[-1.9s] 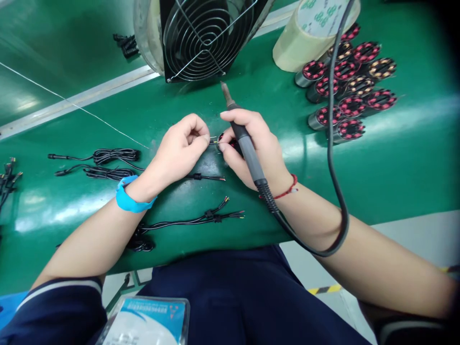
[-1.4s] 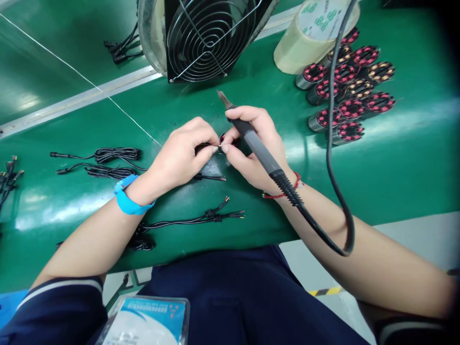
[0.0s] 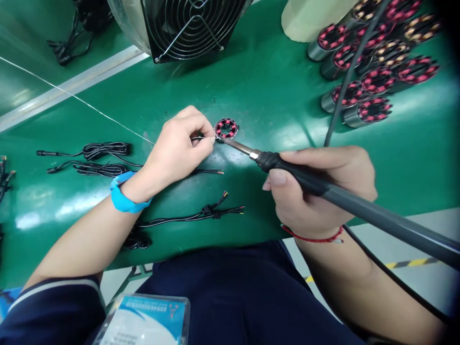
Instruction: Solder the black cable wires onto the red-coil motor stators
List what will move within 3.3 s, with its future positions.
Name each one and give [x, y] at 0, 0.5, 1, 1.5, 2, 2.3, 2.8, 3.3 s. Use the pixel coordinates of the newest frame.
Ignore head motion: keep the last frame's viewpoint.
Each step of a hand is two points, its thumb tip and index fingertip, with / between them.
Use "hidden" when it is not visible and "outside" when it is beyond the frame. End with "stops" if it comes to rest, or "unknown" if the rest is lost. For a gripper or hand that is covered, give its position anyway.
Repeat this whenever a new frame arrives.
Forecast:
soldering iron: [323, 190] [321, 190] [308, 147] [246, 137] [313, 127] [344, 131] [277, 130] [236, 137]
thin silver solder wire: [101, 113] [105, 117] [101, 114] [91, 111] [74, 103] [74, 105] [77, 110] [81, 120]
left hand: [206, 139]/[209, 146] [208, 138]/[208, 145] [208, 139]/[209, 144] [202, 137]/[209, 133] [199, 136]/[198, 142] [199, 137]/[198, 143] [201, 137]/[199, 144] [208, 133]/[207, 140]
right hand: [263, 173]/[277, 159] [261, 173]/[273, 156] [256, 136]/[243, 109] [228, 135]/[212, 114] [263, 124]/[256, 98] [285, 130]/[270, 118] [243, 124]/[235, 93] [219, 140]/[209, 109]

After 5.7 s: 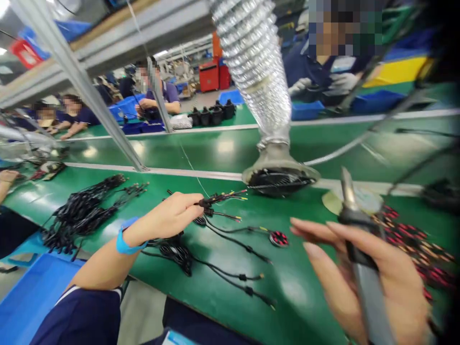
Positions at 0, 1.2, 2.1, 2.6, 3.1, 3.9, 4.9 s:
soldering iron: [365, 273] [377, 264] [297, 247] [305, 242] [368, 273] [314, 248] [307, 248]
red-coil motor stator: [279, 239] [279, 239] [284, 240] [291, 237] [270, 213] stops
red-coil motor stator: [382, 266] [382, 266] [382, 266] [382, 266] [343, 257] [295, 247] [289, 237]
coiled black cable: [200, 219] [200, 219] [200, 219] [198, 200] [193, 188] stops
bunch of black cables: [188, 204] hidden [205, 228] stops
thin silver solder wire: [190, 163] [190, 163] [199, 166] [164, 173] [226, 173] [213, 179] [225, 190]
right hand: [302, 248]/[315, 228] [330, 244]/[347, 227] [282, 248]/[281, 225] [286, 242]/[293, 222] [339, 270]/[339, 243] [284, 246]/[300, 230] [284, 243]/[293, 226]

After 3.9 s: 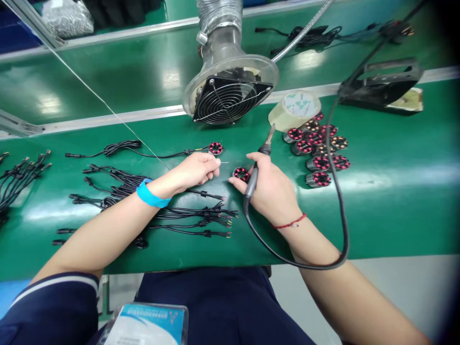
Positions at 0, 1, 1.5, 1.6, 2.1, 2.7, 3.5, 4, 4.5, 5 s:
soldering iron: [257, 171] [253, 174] [242, 179] [239, 180] [245, 178] [250, 174] [268, 177] [267, 175] [269, 176] [281, 186]
red-coil motor stator: [241, 175] [236, 170] [227, 177] [227, 178] [232, 177] [237, 172] stops
coiled black cable: [129, 180] [129, 180] [129, 180] [129, 180] [129, 180] [134, 179] [140, 178] [144, 180] [145, 180] [138, 179]
thin silver solder wire: [121, 121] [147, 136] [145, 134] [146, 134] [151, 139] [155, 132] [162, 137] [172, 131] [166, 134] [156, 132]
left hand: [220, 161]/[217, 174] [220, 168]/[219, 171] [222, 174]/[213, 178] [221, 174]/[213, 178] [225, 176]/[217, 184] [219, 192]/[216, 191] [227, 185]/[226, 189] [233, 169]/[225, 181] [235, 180]/[234, 188] [218, 169]/[221, 176]
right hand: [232, 178]/[245, 157] [232, 177]/[241, 156] [228, 186]/[225, 165] [226, 187]/[224, 165] [228, 184]/[230, 161] [235, 181]/[235, 157] [241, 180]/[250, 154] [239, 179]/[254, 156] [239, 180]/[254, 158] [255, 182]/[257, 163]

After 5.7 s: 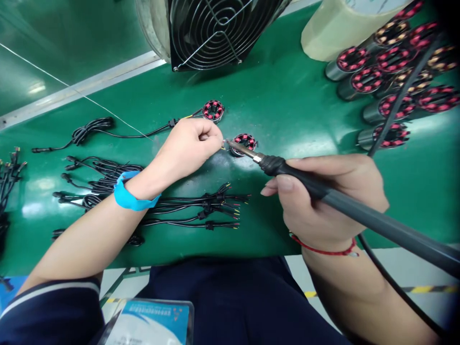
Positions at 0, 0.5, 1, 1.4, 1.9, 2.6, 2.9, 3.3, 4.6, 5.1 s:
soldering iron: [331, 196] [332, 195] [332, 187] [309, 159] [265, 135] [263, 135] [272, 131] [307, 152] [314, 189] [264, 143]
thin silver solder wire: [101, 106] [104, 108] [105, 108] [96, 103] [85, 101] [93, 84] [94, 87] [99, 88] [113, 106] [108, 104]
left hand: [218, 141]/[217, 153] [217, 139]/[217, 150] [218, 139]/[217, 149] [217, 139]/[219, 149] [212, 139]/[219, 144] [221, 138]/[218, 140] [220, 142]/[223, 148] [209, 147]/[212, 153] [211, 145]/[213, 151] [211, 143]/[215, 149]
right hand: [268, 180]/[281, 164] [269, 178]/[281, 163] [272, 177]/[290, 150] [270, 141]/[258, 119] [233, 140]/[238, 105] [229, 144]/[238, 105] [227, 145]/[246, 99] [262, 142]/[264, 105] [269, 174]/[276, 152] [235, 150]/[231, 116]

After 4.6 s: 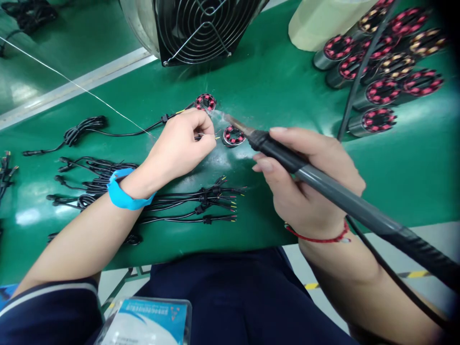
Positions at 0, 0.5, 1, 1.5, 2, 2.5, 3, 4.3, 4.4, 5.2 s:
soldering iron: [305, 172] [256, 133] [246, 127] [253, 137] [271, 129] [261, 135] [260, 138] [337, 184] [336, 185] [333, 181]
thin silver solder wire: [102, 102] [97, 100] [90, 98] [85, 99] [93, 91] [95, 89] [98, 94] [110, 112] [112, 114] [115, 115]
left hand: [204, 139]/[207, 145] [204, 137]/[208, 142] [210, 132]/[212, 138] [210, 130]/[210, 131] [218, 141]/[224, 144] [206, 142]/[214, 146] [206, 142]/[214, 146] [208, 142]/[210, 148] stops
right hand: [262, 163]/[266, 139] [228, 142]/[222, 108] [228, 129]/[217, 103] [228, 136]/[223, 107] [225, 136]/[233, 101] [237, 144]/[230, 111] [236, 142]/[222, 116] [275, 168]/[283, 156] [275, 168]/[281, 158] [277, 170]/[283, 140]

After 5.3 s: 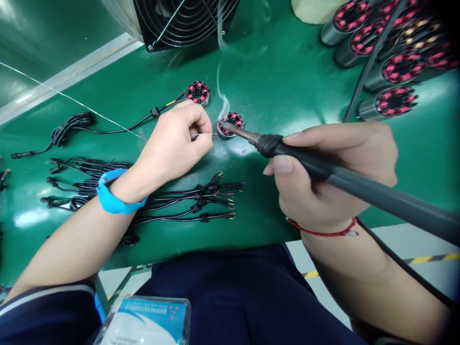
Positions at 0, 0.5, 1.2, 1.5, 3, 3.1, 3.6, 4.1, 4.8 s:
soldering iron: [334, 175] [349, 178] [276, 129] [241, 131] [240, 128] [240, 129] [242, 125] [248, 125] [229, 132]
red-coil motor stator: [231, 125] [231, 125] [227, 124] [225, 126] [219, 132] [219, 133] [222, 132] [221, 134] [216, 138]
coiled black cable: [100, 168] [98, 169] [94, 169] [94, 169] [87, 169] [89, 169] [91, 168] [92, 170] [86, 173]
thin silver solder wire: [93, 111] [92, 112] [81, 106] [72, 98] [48, 100] [52, 106] [56, 105] [57, 107] [50, 102]
left hand: [202, 135]/[203, 141] [202, 135]/[203, 140] [198, 138]/[205, 141] [199, 138]/[204, 139] [210, 129]/[207, 136] [210, 131]/[208, 136] [210, 132]/[206, 136] [212, 127]/[208, 133] [200, 127]/[199, 136]
right hand: [270, 161]/[276, 134] [277, 162]/[278, 148] [235, 129]/[222, 105] [221, 133]/[203, 112] [220, 135]/[210, 104] [223, 133]/[209, 104] [222, 128]/[213, 101] [230, 128]/[214, 100] [214, 130]/[203, 107]

